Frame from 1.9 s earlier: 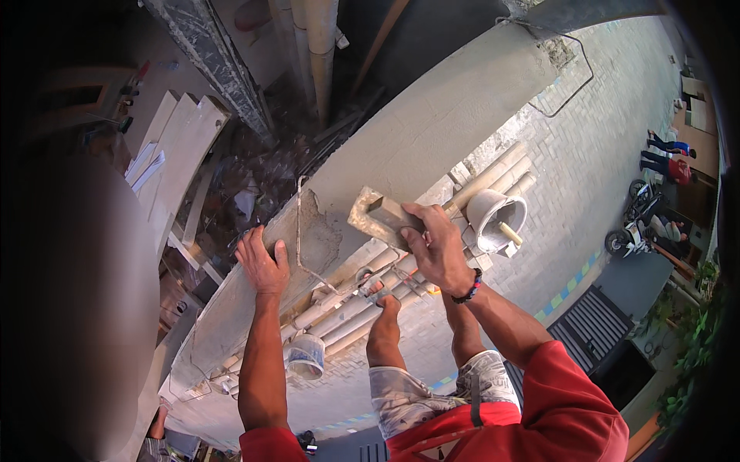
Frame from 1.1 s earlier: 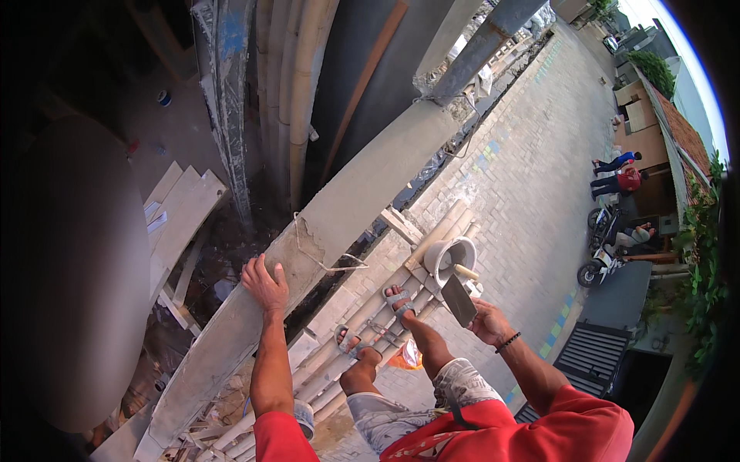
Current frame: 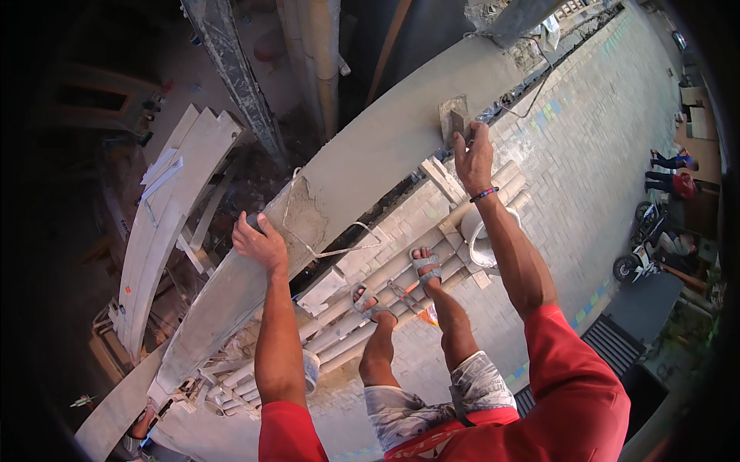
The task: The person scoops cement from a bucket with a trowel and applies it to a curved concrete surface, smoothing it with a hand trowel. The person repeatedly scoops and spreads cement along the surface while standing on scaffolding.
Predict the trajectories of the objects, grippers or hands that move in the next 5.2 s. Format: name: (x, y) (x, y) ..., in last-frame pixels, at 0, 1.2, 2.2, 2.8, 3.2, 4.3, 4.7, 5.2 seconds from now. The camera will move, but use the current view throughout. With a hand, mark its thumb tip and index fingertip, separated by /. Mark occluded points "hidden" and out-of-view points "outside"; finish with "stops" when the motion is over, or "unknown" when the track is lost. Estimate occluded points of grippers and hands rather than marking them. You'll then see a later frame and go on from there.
rectangular hand float: (456, 121) (432, 187) (522, 88) (360, 226) (465, 101) (396, 222) (485, 250) (479, 254)
small grey scraper piece: (253, 221) (257, 226) (260, 224) (258, 227) (260, 226) (261, 224) (255, 216) (365, 299)
left hand: (262, 215)/(243, 214) (267, 219)/(249, 218) (266, 222)/(250, 220) (268, 221)/(251, 220) (271, 220)/(254, 218) (271, 215)/(253, 214) (260, 212)/(246, 209) (359, 296)/(362, 293)
right hand: (457, 138)/(469, 129) (448, 186)/(437, 177) (525, 94)/(531, 87) (387, 227)/(383, 208) (474, 109)/(481, 99) (413, 226)/(408, 215) (499, 254)/(485, 244) (488, 256)/(479, 251)

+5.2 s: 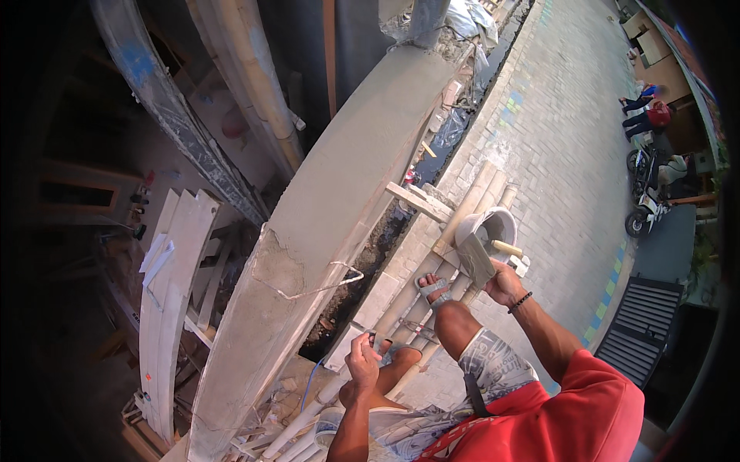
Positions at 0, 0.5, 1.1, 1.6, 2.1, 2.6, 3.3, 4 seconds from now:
rectangular hand float: (476, 261) (471, 214) (407, 226) (414, 202) (416, 234) (401, 219) (403, 209) (466, 228)
small grey scraper piece: (371, 340) hidden hidden (407, 245) hidden hidden hidden hidden
left hand: (364, 338)/(367, 335) (402, 263)/(399, 258) (396, 232)/(401, 226) (402, 246)/(401, 246) (412, 237)/(420, 224) (397, 228)/(399, 216) (399, 215)/(401, 208) (459, 230)/(463, 221)
right hand: (487, 260)/(475, 258) (479, 218)/(470, 216) (414, 235)/(408, 227) (418, 207)/(413, 202) (423, 234)/(413, 238) (431, 219)/(412, 216) (436, 272)/(431, 258) (510, 252)/(509, 247)

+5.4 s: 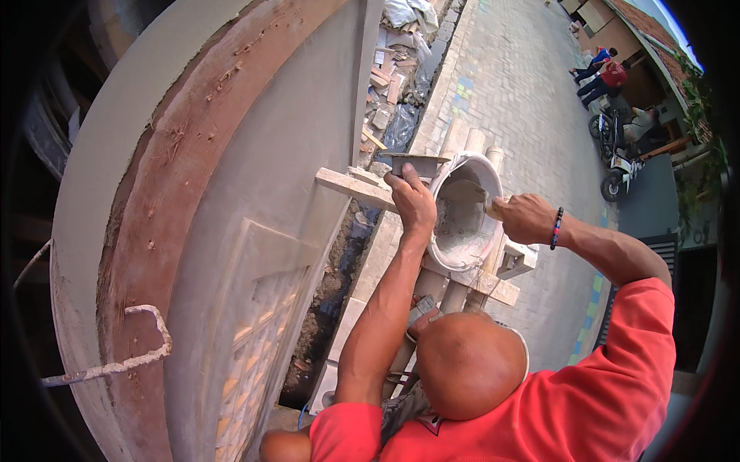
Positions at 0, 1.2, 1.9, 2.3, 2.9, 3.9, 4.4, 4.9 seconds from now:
rectangular hand float: (414, 163) (389, 172) (377, 174) (398, 172) (401, 173) (411, 171) stops
wooden-handled mason's trowel: (489, 208) (486, 202) (463, 226) (472, 215) (477, 213) (485, 227) (486, 230) (476, 220)
white cement bucket: (462, 213) (455, 209) (448, 212) (455, 221) (456, 224) (463, 225) stops
left hand: (407, 165)/(401, 175) (378, 175)/(382, 180) (366, 177)/(373, 174) (386, 172)/(396, 178) (393, 172)/(401, 181) (404, 172)/(408, 178) (408, 174)/(410, 181) (401, 176)/(407, 185)
right hand: (514, 222)/(503, 210) (504, 215)/(500, 206) (492, 237)/(473, 230) (493, 231)/(478, 210) (499, 224)/(485, 210) (511, 237)/(497, 229) (511, 242)/(496, 233) (501, 234)/(488, 222)

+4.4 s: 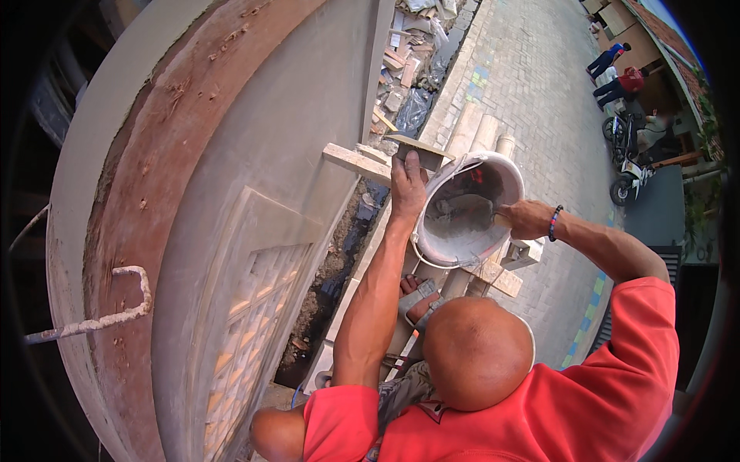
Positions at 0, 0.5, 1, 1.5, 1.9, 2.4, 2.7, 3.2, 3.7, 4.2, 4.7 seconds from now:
rectangular hand float: (419, 150) (416, 152) (420, 153) (420, 149) (424, 152) (447, 149) (434, 147) (452, 149) (468, 163) (418, 157) (399, 151)
wooden-handled mason's trowel: (493, 216) (483, 205) (471, 213) (492, 200) (494, 220) (504, 222) (504, 233) (504, 216) (494, 238) (471, 240) (479, 220)
white cement bucket: (468, 210) (467, 210) (468, 212) (469, 209) (472, 211) (481, 213) (480, 204) (488, 206) (490, 220) (474, 208) (473, 189)
left hand: (415, 151)/(418, 159) (408, 152)/(414, 163) (411, 153)/(416, 161) (415, 150)/(419, 158) (418, 153)/(419, 162) (441, 152)/(435, 162) (427, 147)/(424, 158) (448, 151)/(440, 157) (464, 168)/(456, 165) (412, 158)/(416, 166) (390, 151)/(406, 158)
right hand: (516, 230)/(502, 220) (507, 221)/(495, 208) (503, 234)/(488, 212) (522, 222)/(506, 202) (521, 239)/(510, 225) (527, 243)/(519, 226) (520, 253)/(514, 238) (519, 237)/(514, 210) (514, 261)/(507, 246) (490, 272)/(471, 256) (515, 252)/(482, 238)

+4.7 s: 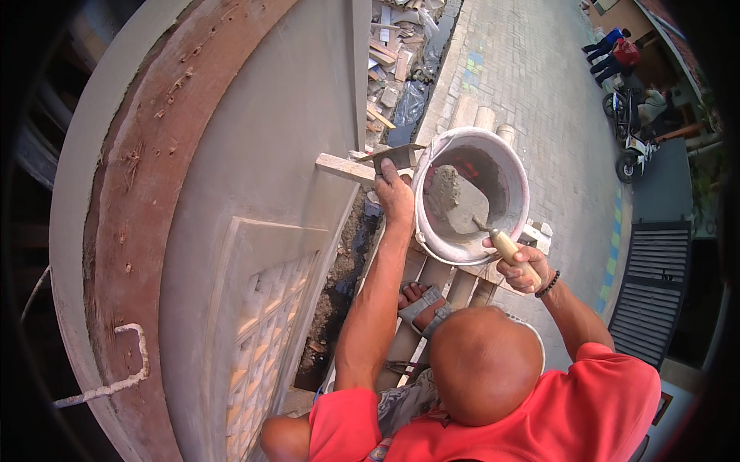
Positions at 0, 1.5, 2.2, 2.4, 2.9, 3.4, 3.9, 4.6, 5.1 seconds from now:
rectangular hand float: (392, 156) (401, 168) (432, 215) (410, 217) (352, 202) (404, 201) (356, 184) (412, 190) (437, 177)
wooden-handled mason's trowel: (480, 224) (514, 159) (477, 234) (474, 244) (539, 190) (492, 202) (523, 195) (486, 208) (502, 244)
left hand: (381, 158)/(400, 162) (374, 163)/(398, 147) (379, 223)/(426, 189) (350, 230)/(401, 194) (312, 209)/(350, 176) (357, 201)/(399, 173) (319, 194)/(347, 164) (384, 200)/(403, 157) (405, 195)/(412, 146)
right hand: (519, 256)/(485, 242) (518, 245)/(493, 201) (444, 249)/(443, 208) (447, 253)/(453, 214) (511, 246)/(493, 229) (531, 209)/(507, 240) (530, 221)/(535, 218) (497, 208)/(491, 204) (471, 200)/(460, 186)

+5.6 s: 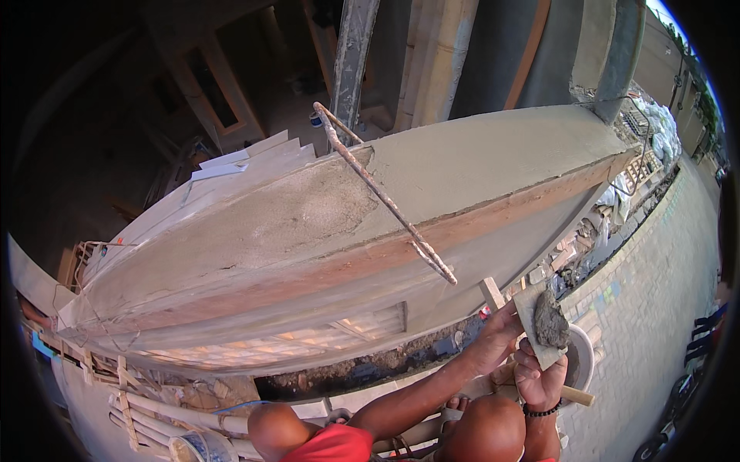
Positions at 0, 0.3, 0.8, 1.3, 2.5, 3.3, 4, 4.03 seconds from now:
rectangular hand float: (541, 323) (561, 304) (582, 217) (473, 159) (489, 160) (572, 177) (550, 147) (556, 151)
small grey scraper piece: hidden hidden (262, 107) (281, 153) (288, 157) stops
left hand: (526, 322)/(537, 297) (477, 322)/(469, 301) (265, 99)/(268, 84) (291, 152)/(274, 145) (300, 162)/(284, 157) (308, 163)/(291, 158) (301, 165)/(286, 161) (301, 165)/(285, 161)
right hand: (553, 342)/(536, 335) (569, 326)/(557, 311) (596, 239)/(588, 211) (492, 178)/(495, 134) (519, 178)/(510, 142) (588, 194)/(583, 156) (566, 155)/(557, 130) (573, 160)/(564, 135)

